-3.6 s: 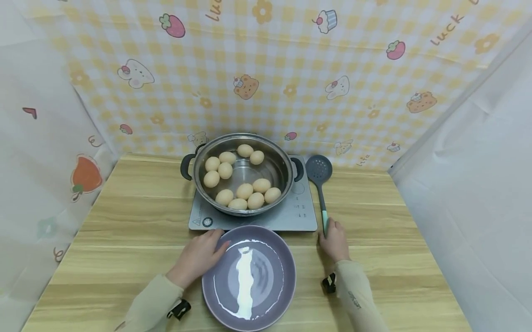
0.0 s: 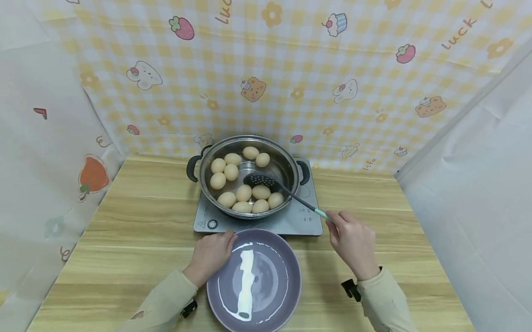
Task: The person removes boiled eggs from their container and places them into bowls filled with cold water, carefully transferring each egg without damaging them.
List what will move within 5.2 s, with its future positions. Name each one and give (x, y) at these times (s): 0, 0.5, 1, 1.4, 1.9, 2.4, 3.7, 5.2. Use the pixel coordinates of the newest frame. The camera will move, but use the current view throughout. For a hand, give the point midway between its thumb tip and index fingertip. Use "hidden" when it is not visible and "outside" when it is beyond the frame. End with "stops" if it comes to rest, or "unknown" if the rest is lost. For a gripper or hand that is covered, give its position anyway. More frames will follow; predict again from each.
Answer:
gray slotted spoon with mint handle: (293, 196) (288, 196) (287, 197) (287, 196) (285, 197) (281, 200) (294, 191) (307, 246)
beige boiled egg: (261, 192) (251, 194) (246, 192) (248, 195) (246, 194) (242, 194) (255, 176) (259, 240)
beige boiled egg: (260, 207) (251, 208) (245, 202) stops
beige boiled egg: (276, 200) (268, 204) (264, 199) stops
beige boiled egg: (242, 208) (235, 205) (228, 200) stops
right hand: (325, 217) (319, 218) (316, 220) (317, 216) (316, 211) (313, 213) (329, 205) (352, 272)

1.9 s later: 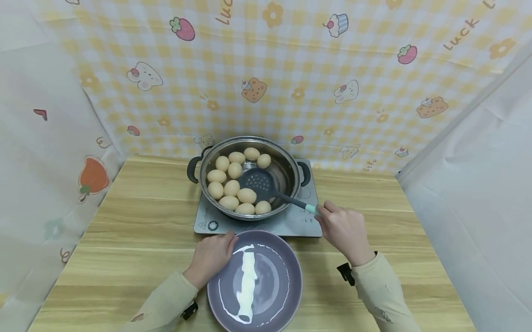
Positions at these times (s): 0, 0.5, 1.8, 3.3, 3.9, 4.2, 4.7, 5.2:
gray slotted spoon with mint handle: (286, 198) (282, 201) (295, 193) (309, 248) (301, 261) (298, 263) (300, 262) (305, 237)
beige boiled egg: (247, 196) (242, 196) (256, 178) (260, 243) (256, 262) (257, 264) (257, 283) (257, 283)
right hand: (317, 213) (314, 214) (331, 207) (354, 274) (343, 282) (340, 281) (340, 278) (348, 260)

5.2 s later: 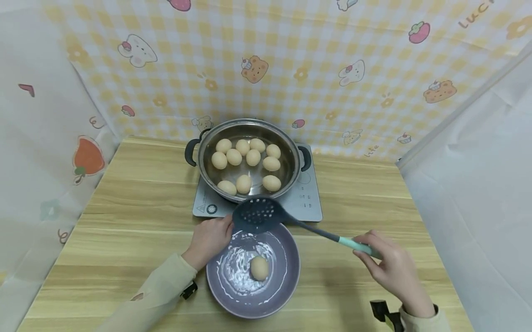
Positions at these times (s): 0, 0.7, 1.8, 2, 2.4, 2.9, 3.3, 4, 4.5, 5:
gray slotted spoon with mint handle: (305, 225) (289, 177) (287, 190) (287, 191) (290, 191) (284, 194) (283, 194) (300, 198) (308, 219) (305, 242)
beige boiled egg: (244, 184) (244, 184) (245, 192) (245, 192) (243, 191) (241, 187) (250, 181) (258, 188) (261, 213) (257, 244)
right hand: (348, 248) (321, 197) (320, 206) (320, 208) (322, 207) (316, 207) (316, 207) (339, 213) (351, 238) (347, 257)

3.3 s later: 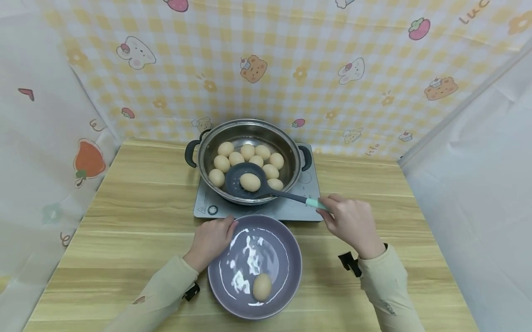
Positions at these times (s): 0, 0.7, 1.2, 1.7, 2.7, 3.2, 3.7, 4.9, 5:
gray slotted spoon with mint handle: (283, 195) (301, 198) (309, 220) (306, 242) (305, 253) (306, 250) (308, 225) (294, 190) (294, 191)
beige boiled egg: (250, 182) (258, 189) (260, 214) (256, 244) (263, 263) (271, 255) stops
right hand: (318, 206) (340, 213) (353, 238) (349, 257) (351, 266) (348, 261) (355, 245) (329, 208) (329, 209)

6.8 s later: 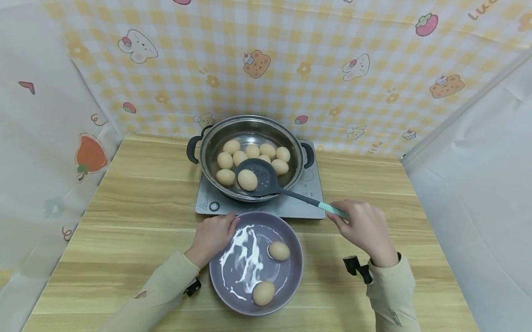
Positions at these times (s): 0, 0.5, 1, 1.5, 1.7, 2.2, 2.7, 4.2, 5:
gray slotted spoon with mint handle: (294, 195) (304, 201) (316, 223) (324, 246) (324, 248) (322, 249) (323, 247) (283, 183) (274, 192)
beige boiled egg: (247, 180) (255, 185) (262, 210) (270, 249) (273, 259) (277, 264) (280, 274) stops
beige boiled egg: (225, 177) (225, 177) (225, 177) (225, 177) (225, 177) (225, 177) (225, 177) (225, 177) (235, 185)
right hand: (328, 214) (343, 223) (361, 246) (371, 262) (372, 264) (371, 262) (372, 259) (314, 202) (306, 211)

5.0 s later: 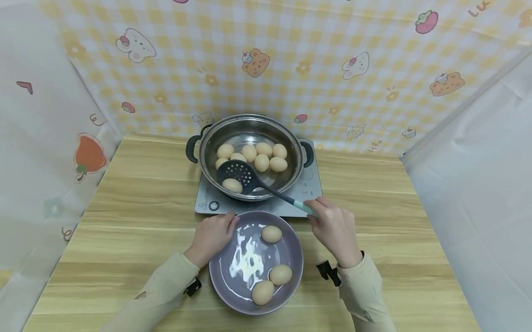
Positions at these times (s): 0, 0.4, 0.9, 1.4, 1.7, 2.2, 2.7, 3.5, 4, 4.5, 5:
gray slotted spoon with mint handle: (274, 192) (273, 192) (274, 193) (293, 194) (309, 200) (329, 221) (340, 239) (337, 243) (335, 243) (336, 241) (332, 205)
beige boiled egg: (232, 185) (232, 183) (229, 175) (246, 173) (260, 179) (276, 201) (286, 227) (284, 245) (285, 250) (273, 254) (273, 254)
right hand: (306, 211) (305, 210) (304, 209) (326, 213) (345, 223) (372, 247) (388, 264) (384, 267) (383, 264) (382, 260) (376, 234)

